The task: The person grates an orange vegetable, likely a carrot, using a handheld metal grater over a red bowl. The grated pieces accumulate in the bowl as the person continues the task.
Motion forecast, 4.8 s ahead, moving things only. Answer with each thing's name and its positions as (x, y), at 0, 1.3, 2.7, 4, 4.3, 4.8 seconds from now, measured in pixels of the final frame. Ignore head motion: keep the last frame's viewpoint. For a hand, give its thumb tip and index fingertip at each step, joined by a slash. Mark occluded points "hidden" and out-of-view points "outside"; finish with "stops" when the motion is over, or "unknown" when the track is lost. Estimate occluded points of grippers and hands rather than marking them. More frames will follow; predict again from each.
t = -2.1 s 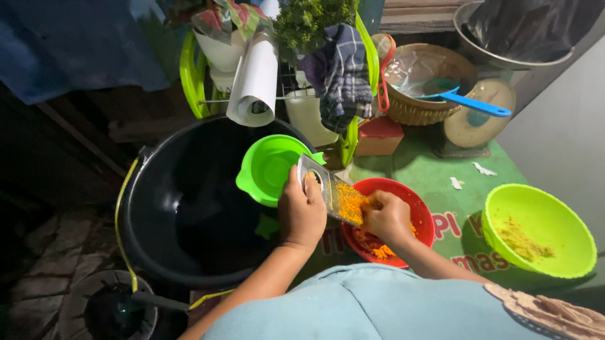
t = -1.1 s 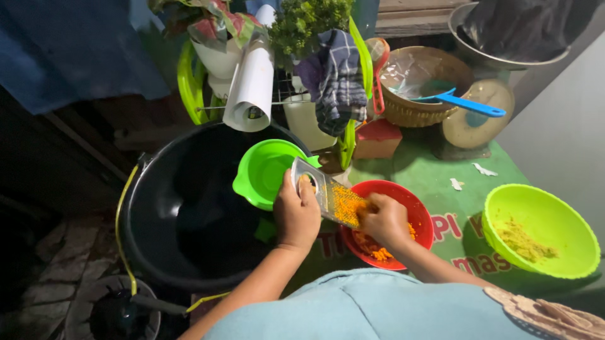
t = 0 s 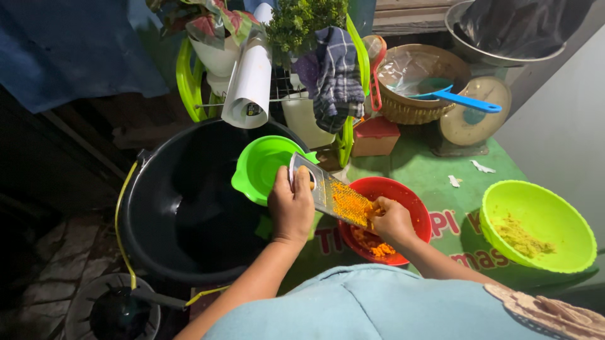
small orange vegetable piece: (375, 209) (343, 196) (341, 196) (363, 201) (347, 197) (369, 196)
right hand: (370, 214)/(371, 211) (347, 200)/(347, 193) (346, 200)/(348, 194) (354, 210)/(362, 201) (349, 202)/(347, 194) (371, 198)/(372, 190)

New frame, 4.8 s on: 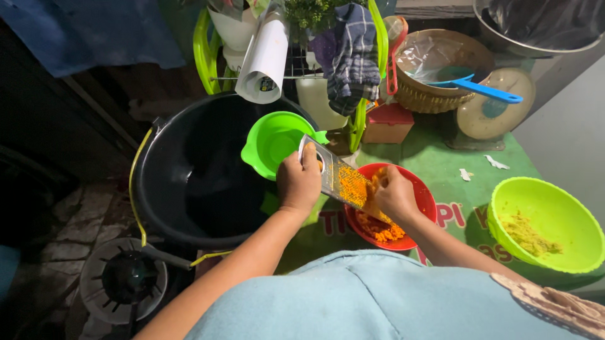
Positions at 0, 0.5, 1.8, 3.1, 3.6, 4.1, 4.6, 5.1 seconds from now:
small orange vegetable piece: (377, 179) (362, 175) (349, 171) (361, 179) stops
right hand: (379, 181)/(381, 174) (362, 183)/(358, 171) (359, 177)/(354, 170) (371, 183)/(365, 175) (370, 184)/(365, 178) (366, 181)/(367, 179) (366, 183)/(362, 181) (370, 187)/(363, 184)

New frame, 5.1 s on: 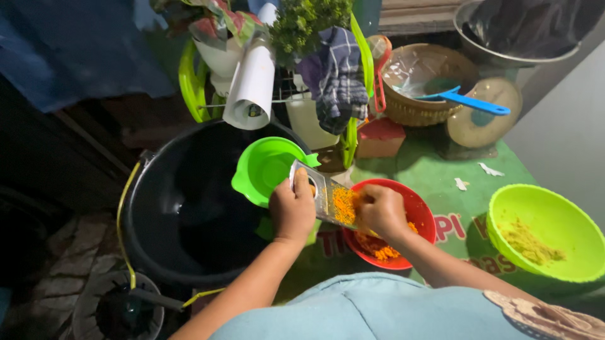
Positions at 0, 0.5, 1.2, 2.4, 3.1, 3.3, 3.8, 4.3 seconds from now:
right hand: (364, 208)/(357, 205) (365, 208)/(362, 204) (356, 204)/(351, 197) (356, 204)/(351, 195) (356, 201)/(351, 188) (362, 206)/(359, 198) (362, 208)/(362, 203) (361, 217)/(364, 207)

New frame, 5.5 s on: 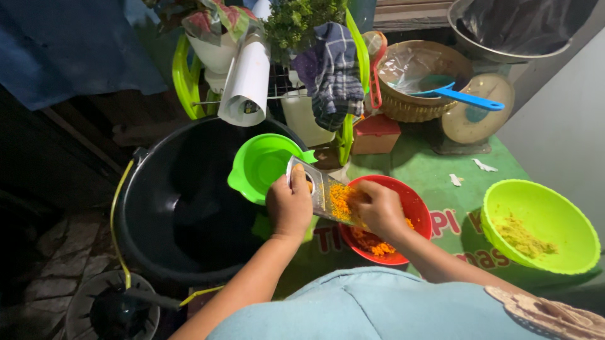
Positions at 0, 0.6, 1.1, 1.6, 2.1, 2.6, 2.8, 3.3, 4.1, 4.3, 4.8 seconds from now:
small orange vegetable piece: (353, 195) (343, 194) (344, 194) (341, 193) (347, 196) (360, 202) (370, 202) (369, 209) (384, 211) (381, 199) (360, 201)
right hand: (357, 200)/(355, 192) (349, 199)/(346, 189) (347, 198)/(346, 190) (346, 195)/(346, 191) (357, 196)/(351, 192) (362, 213)/(360, 205) (367, 206)/(367, 204) (368, 214)/(371, 214) (384, 214)/(385, 209) (385, 206)/(381, 197) (363, 205)/(361, 196)

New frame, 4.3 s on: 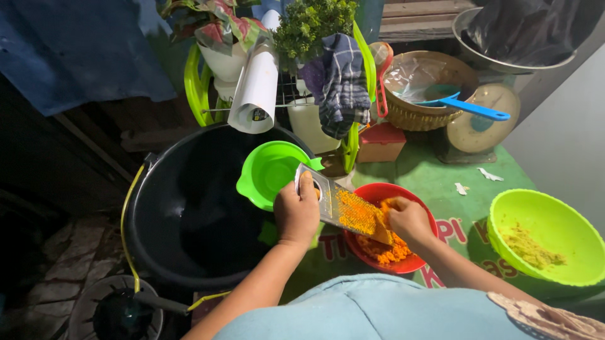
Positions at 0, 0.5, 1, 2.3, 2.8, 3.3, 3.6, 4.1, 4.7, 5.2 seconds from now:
small orange vegetable piece: (386, 207) (366, 209) (367, 210) (364, 209) (377, 216) (364, 213) (361, 212) (358, 211) (352, 209) (371, 213)
right hand: (389, 214)/(386, 205) (368, 212)/(366, 204) (364, 215)/(364, 210) (365, 215)/(365, 208) (373, 228)/(373, 217) (366, 220)/(364, 211) (362, 219)/(359, 212) (361, 221)/(357, 213) (362, 216)/(356, 207) (370, 217)/(368, 211)

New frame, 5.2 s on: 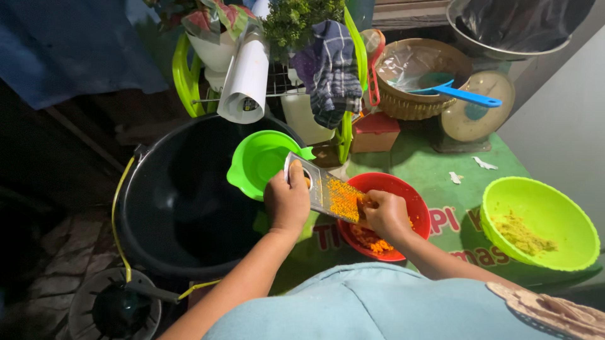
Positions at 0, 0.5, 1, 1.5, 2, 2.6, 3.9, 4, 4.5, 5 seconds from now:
flat metal hand grater: (329, 192) (328, 191) (326, 189) (326, 189) (327, 189) (343, 190) (335, 189) (338, 190) stops
small orange vegetable piece: (365, 201) (359, 201) (346, 197) (342, 197) (339, 193) (382, 211) (342, 195) (361, 200) (374, 206) (379, 215)
right hand: (364, 205)/(362, 199) (361, 203)/(357, 197) (354, 203)/(348, 198) (354, 203)/(347, 197) (349, 203)/(344, 196) (384, 214)/(382, 207) (353, 204)/(352, 200) (364, 210)/(363, 203) (375, 207)/(371, 204) (383, 221)/(377, 215)

